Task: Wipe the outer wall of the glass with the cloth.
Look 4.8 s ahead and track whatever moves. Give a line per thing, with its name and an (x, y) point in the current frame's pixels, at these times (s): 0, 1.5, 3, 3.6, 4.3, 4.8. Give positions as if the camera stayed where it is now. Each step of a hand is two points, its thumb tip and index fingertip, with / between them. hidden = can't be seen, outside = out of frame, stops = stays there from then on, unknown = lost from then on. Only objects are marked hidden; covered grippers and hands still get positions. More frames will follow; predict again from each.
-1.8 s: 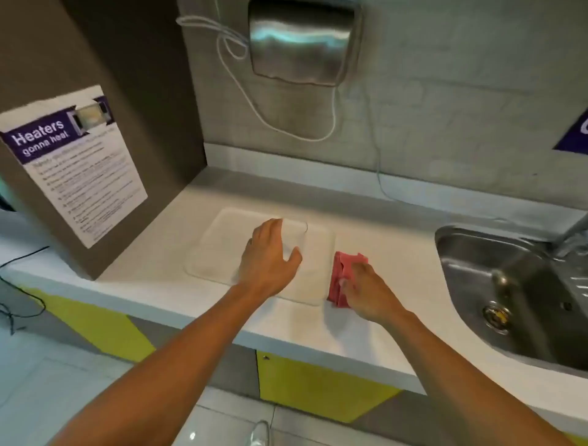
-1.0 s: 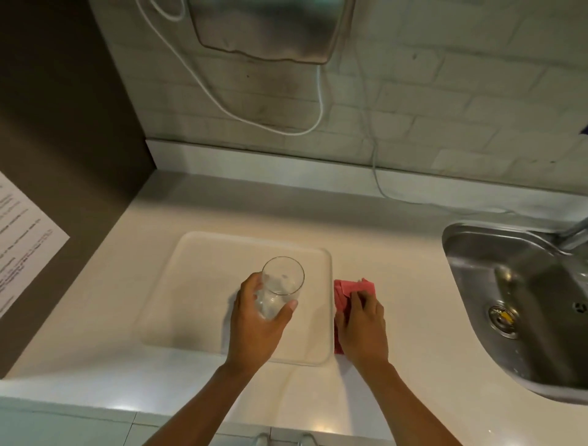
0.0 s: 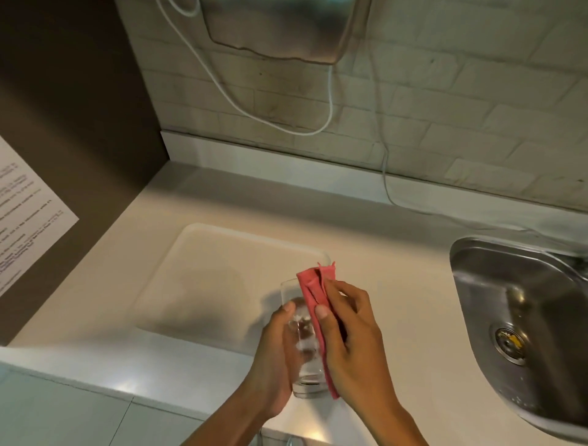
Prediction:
clear drinking glass: (306, 338) (298, 345) (292, 346) (292, 345) (295, 346) (284, 330)
pink cloth: (322, 317) (318, 322) (305, 345) (309, 343) (312, 349) (302, 378)
left hand: (291, 300)/(315, 300) (276, 304)/(314, 314) (269, 307)/(311, 319) (268, 309)/(308, 319) (271, 308)/(314, 320) (258, 301)/(296, 308)
right hand: (324, 307)/(322, 279) (321, 308)/(312, 284) (303, 333)/(298, 303) (306, 333)/(301, 306) (312, 337)/(304, 311) (302, 377)/(295, 337)

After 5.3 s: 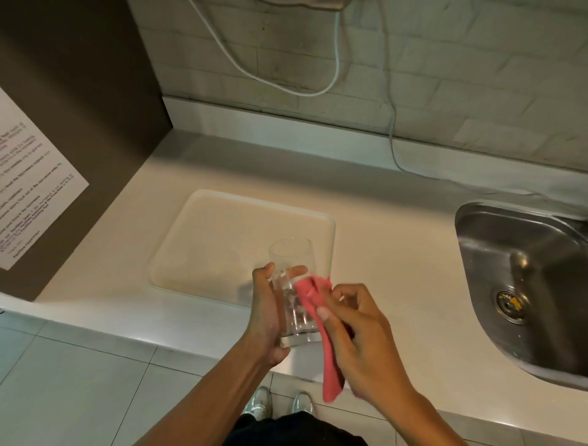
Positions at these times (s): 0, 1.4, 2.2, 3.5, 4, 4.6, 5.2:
clear drinking glass: (297, 292) (307, 306) (302, 293) (290, 288) (300, 293) (291, 286) (293, 294)
pink cloth: (322, 326) (321, 295) (313, 289) (311, 331) (324, 318) (299, 317) (303, 318)
left hand: (270, 262)/(310, 273) (297, 263)/(323, 274) (283, 257)/(320, 265) (270, 253)/(303, 270) (281, 259)/(319, 276) (274, 255)/(305, 272) (272, 262)/(314, 278)
right hand: (322, 308)/(313, 282) (317, 288)/(316, 254) (313, 279)/(310, 250) (313, 321)/(306, 290) (325, 294)/(318, 270) (305, 318)/(298, 287) (301, 314)/(295, 283)

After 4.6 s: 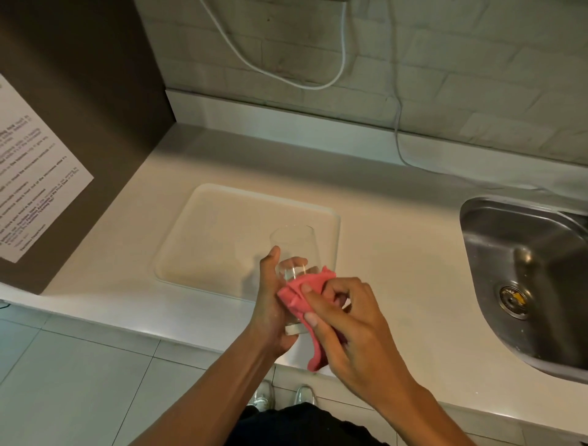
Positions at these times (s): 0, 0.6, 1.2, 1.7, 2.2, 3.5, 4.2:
clear drinking glass: (298, 280) (299, 288) (295, 286) (306, 289) (305, 297) (309, 312) (296, 298)
pink cloth: (308, 310) (312, 311) (312, 320) (327, 308) (326, 307) (331, 295) (317, 329)
left hand: (281, 249)/(312, 266) (279, 256)/(320, 272) (276, 252)/(310, 271) (282, 255)/(314, 271) (286, 260)/(316, 276) (283, 273)/(328, 290) (271, 264)/(318, 282)
right hand: (313, 311)/(306, 281) (309, 307)/(303, 276) (318, 314)/(308, 286) (329, 291)/(323, 264) (327, 283)/(324, 257) (332, 270)/(329, 244) (320, 307)/(313, 281)

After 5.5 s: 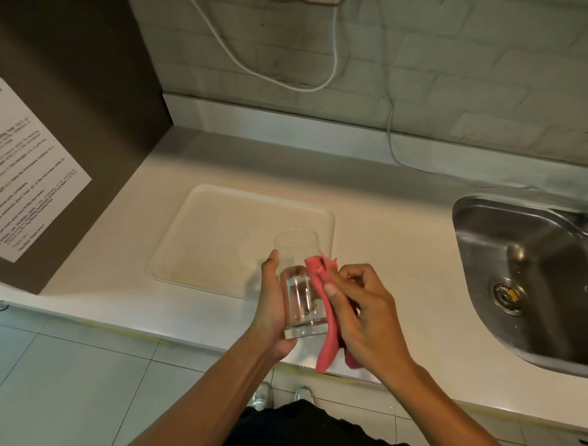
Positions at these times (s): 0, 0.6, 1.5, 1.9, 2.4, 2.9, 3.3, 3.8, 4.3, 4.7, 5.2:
clear drinking glass: (302, 284) (308, 296) (296, 285) (296, 283) (300, 291) (305, 300) (299, 285) (288, 272) (288, 272) (293, 277) (301, 285)
pink cloth: (327, 308) (332, 276) (311, 299) (312, 298) (322, 297) (317, 278) (316, 282) (298, 300) (307, 306) (312, 302) (313, 268)
left hand: (279, 250)/(323, 268) (283, 258)/(324, 281) (275, 247)/(314, 261) (271, 250)/(307, 264) (277, 257)/(314, 272) (277, 263)/(309, 277) (277, 250)/(312, 263) (266, 242)/(311, 259) (266, 241)/(304, 262) (271, 246)/(312, 263) (277, 251)/(310, 264)
right hand: (330, 285)/(321, 267) (332, 249)/(326, 232) (309, 289)/(309, 263) (313, 285)/(307, 261) (322, 273)/(318, 250) (317, 254)/(317, 231) (316, 259)/(314, 236) (303, 297)/(297, 270) (311, 284)/(305, 263) (313, 278)/(308, 257) (313, 242)/(311, 220)

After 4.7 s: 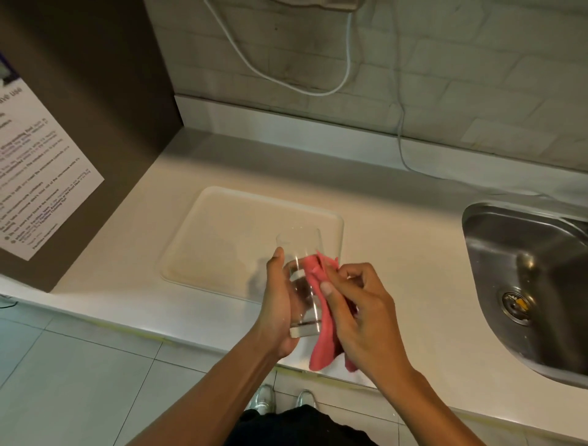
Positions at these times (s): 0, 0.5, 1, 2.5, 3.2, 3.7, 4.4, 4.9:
clear drinking glass: (303, 282) (311, 291) (309, 291) (308, 290) (309, 298) (300, 285) (305, 285) (292, 274)
pink cloth: (324, 308) (325, 274) (327, 285) (317, 292) (323, 287) (320, 311) (314, 287) (311, 303)
left hand: (281, 251)/(322, 268) (288, 256)/(320, 269) (284, 254)/(323, 273) (284, 248)/(323, 264) (283, 254)/(318, 276) (271, 249)/(314, 269) (275, 248)/(325, 264) (261, 241)/(308, 264)
right hand: (326, 284)/(320, 263) (326, 247)/(324, 226) (329, 258)/(328, 235) (316, 280)/(311, 254) (325, 262)/(323, 241) (320, 290)/(314, 267) (311, 273)/(307, 252) (314, 298)/(306, 276)

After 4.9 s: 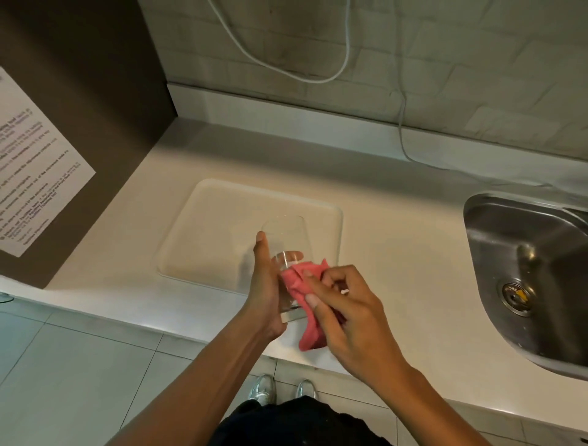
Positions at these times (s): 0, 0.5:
clear drinking glass: (290, 269) (302, 278)
left hand: (258, 235)/(307, 258) (276, 235)/(330, 258)

